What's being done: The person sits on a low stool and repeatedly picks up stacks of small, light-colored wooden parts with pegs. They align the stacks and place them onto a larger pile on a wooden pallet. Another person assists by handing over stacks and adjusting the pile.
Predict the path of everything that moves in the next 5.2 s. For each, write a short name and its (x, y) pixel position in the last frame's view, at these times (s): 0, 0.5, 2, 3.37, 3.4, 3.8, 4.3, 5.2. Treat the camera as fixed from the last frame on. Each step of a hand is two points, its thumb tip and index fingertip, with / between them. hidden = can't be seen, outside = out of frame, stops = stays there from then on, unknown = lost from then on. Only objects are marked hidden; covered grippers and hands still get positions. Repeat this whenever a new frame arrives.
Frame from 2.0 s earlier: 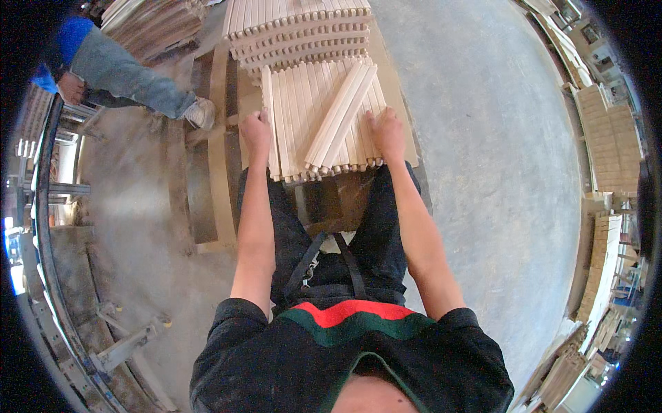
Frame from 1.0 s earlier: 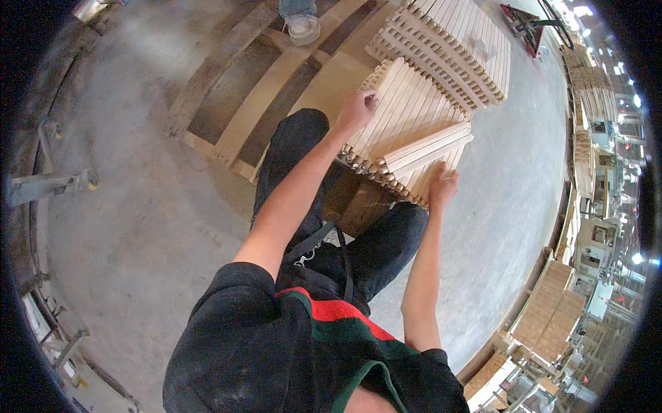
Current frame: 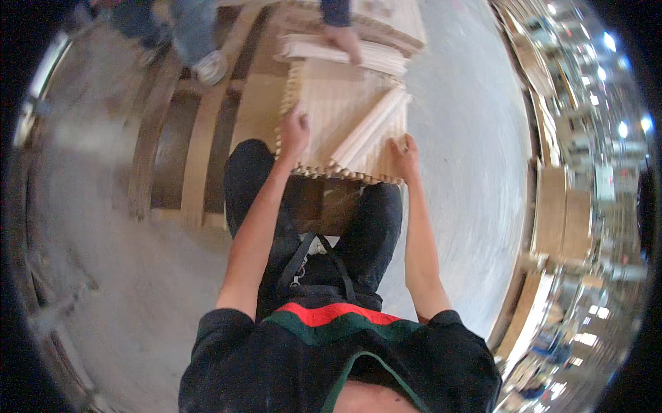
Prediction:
small bundle of pegged wooden slats: (369, 129) (369, 129) (351, 98) hidden hidden hidden hidden hidden
bundle of pegged wooden slats: (343, 55) (343, 55) (352, 79) (363, 108) (363, 108) (356, 108) (351, 102) (360, 100)
single pegged wooden slat: hidden hidden hidden (301, 68) (301, 68) (301, 62) (301, 54) (360, 81)
left hand: (305, 117)/(299, 100) (298, 117)/(292, 103) (311, 85)/(279, 54) (284, 66)/(277, 69) (282, 65)/(274, 69) (307, 74)/(296, 70) (285, 48)/(277, 45) (304, 68)/(309, 66)
right hand: (391, 140)/(407, 134) (386, 143)/(403, 140) (388, 119)/(411, 80) (411, 107)/(420, 95) (408, 107)/(418, 93) (389, 114)/(400, 96) (383, 114)/(395, 96) (409, 96)/(407, 92)

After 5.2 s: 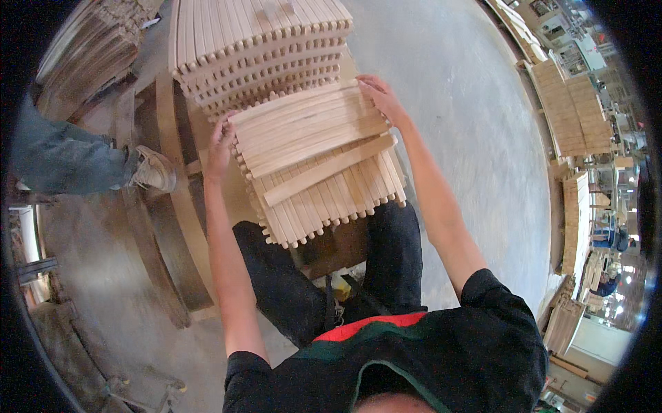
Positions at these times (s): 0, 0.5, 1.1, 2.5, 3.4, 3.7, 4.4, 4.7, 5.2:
bundle of pegged wooden slats: (308, 126) (316, 122) (316, 122) (316, 122) (316, 122) (316, 122) (296, 127) (294, 121) (305, 123)
bundle of pegged wooden slats: hidden hidden hidden (298, 181) (326, 179) (322, 184) stops
left hand: (233, 125)/(237, 117) (251, 178)/(214, 151) (270, 188)/(226, 160) (214, 192)/(230, 182) (286, 217)/(239, 189) (236, 176)/(225, 158) (253, 108)/(241, 101) (247, 111)/(231, 103) (245, 131)/(234, 115)
right hand: (360, 83)/(356, 77) (390, 114)/(389, 104) (373, 145)/(388, 115) (375, 129)/(348, 133) (386, 145)/(381, 130) (408, 112)/(393, 102) (373, 83)/(360, 76) (375, 78)/(365, 68) (389, 112)/(382, 96)

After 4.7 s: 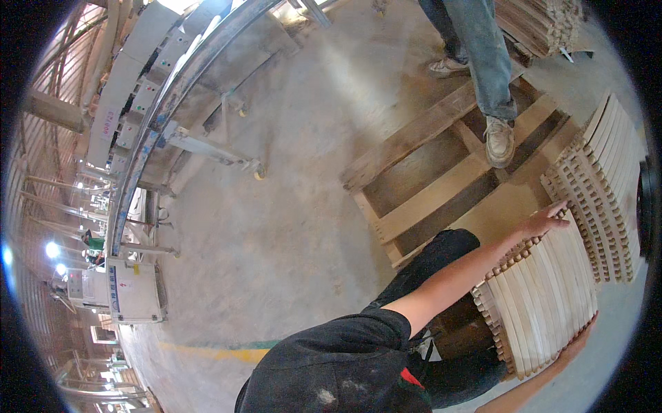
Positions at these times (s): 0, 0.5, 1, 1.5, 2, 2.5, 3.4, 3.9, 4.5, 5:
bundle of pegged wooden slats: (565, 271) (562, 280) (565, 279) (565, 289) hidden hidden hidden hidden hidden hidden
narrow bundle of pegged wooden slats: hidden hidden hidden (602, 113) (602, 113) (560, 280) (513, 339) (560, 279) (532, 253) (530, 262)
left hand: (568, 225)/(565, 201) (556, 231)/(560, 210) (555, 200)/(561, 199) (493, 295)/(516, 243) (496, 287)/(504, 225) (485, 297)/(498, 239) (488, 304)/(497, 249) (488, 289)/(492, 248) (487, 306)/(502, 265) (484, 307)/(495, 257)
right hand: (592, 323)/(597, 310) (564, 344)/(576, 332) (587, 321)/(594, 310) (549, 369)/(557, 352) (545, 370)/(555, 369) (543, 301)/(574, 277) (508, 342)/(539, 329) (544, 272)/(560, 299) (519, 242)/(542, 264) (536, 306)/(545, 323)

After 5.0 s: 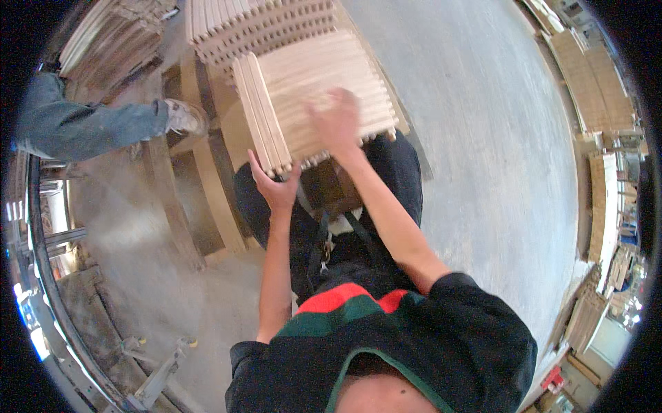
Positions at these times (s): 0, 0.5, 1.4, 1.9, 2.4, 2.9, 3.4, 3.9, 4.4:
bundle of pegged wooden slats: hidden hidden hidden hidden (207, 29) (308, 101) (300, 95) (298, 97) (298, 102)
left hand: (299, 161)/(247, 151) (294, 155)/(258, 147) (300, 159)/(256, 150) (302, 159)/(259, 149) (304, 163)/(253, 153) (302, 159)/(253, 142) (315, 168)/(262, 137) (317, 171)/(262, 143) (313, 171)/(262, 144)
right hand: (306, 105)/(333, 92) (373, 95)/(386, 94) (255, 139)/(268, 103) (261, 139)/(267, 107) (351, 85)/(366, 71) (319, 106)/(340, 93) (309, 111)/(331, 89) (314, 116)/(330, 93) (309, 118)/(329, 94)

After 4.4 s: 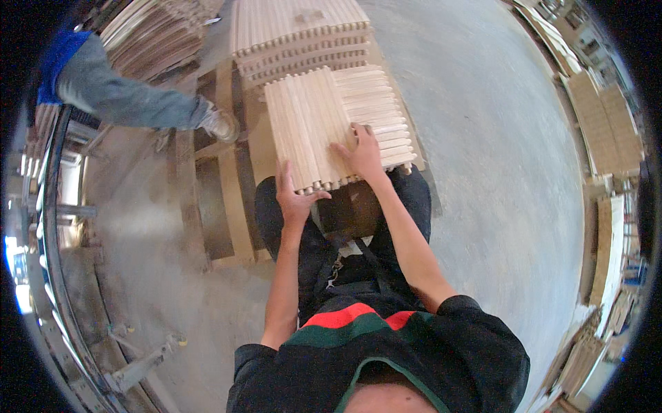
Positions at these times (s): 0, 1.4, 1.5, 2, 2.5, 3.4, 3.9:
bundle of pegged wooden slats: hidden (362, 62) (362, 62) (378, 114) (373, 108) (369, 113) (381, 126)
left hand: (331, 193)/(288, 161) (309, 150)/(271, 137) (299, 144)/(260, 136) (301, 144)/(274, 135) (313, 146)/(279, 132) (321, 147)/(288, 132) (305, 151)/(272, 139)
right hand: (333, 144)/(354, 124) (408, 110)/(423, 104) (403, 100)/(428, 89) (360, 140)/(400, 108) (364, 140)/(402, 110) (371, 131)/(402, 110) (390, 127)/(416, 113)

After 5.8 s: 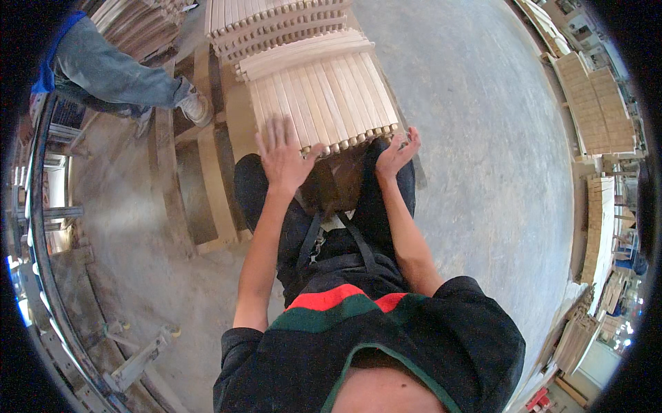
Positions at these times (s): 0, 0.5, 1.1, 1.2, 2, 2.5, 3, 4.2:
left hand: (322, 144)/(285, 115) (279, 186)/(271, 184) (265, 169)/(241, 162) (266, 155)/(225, 138) (282, 110)/(239, 90) (222, 76)/(246, 62) (220, 94)/(232, 82) (190, 151)/(201, 130)
right hand: (397, 133)/(412, 126) (404, 132)/(412, 129) (385, 96)/(409, 80) (381, 92)/(409, 68) (363, 89)/(376, 54) (376, 41)/(370, 41) (375, 40)/(371, 34) (386, 68)/(381, 56)

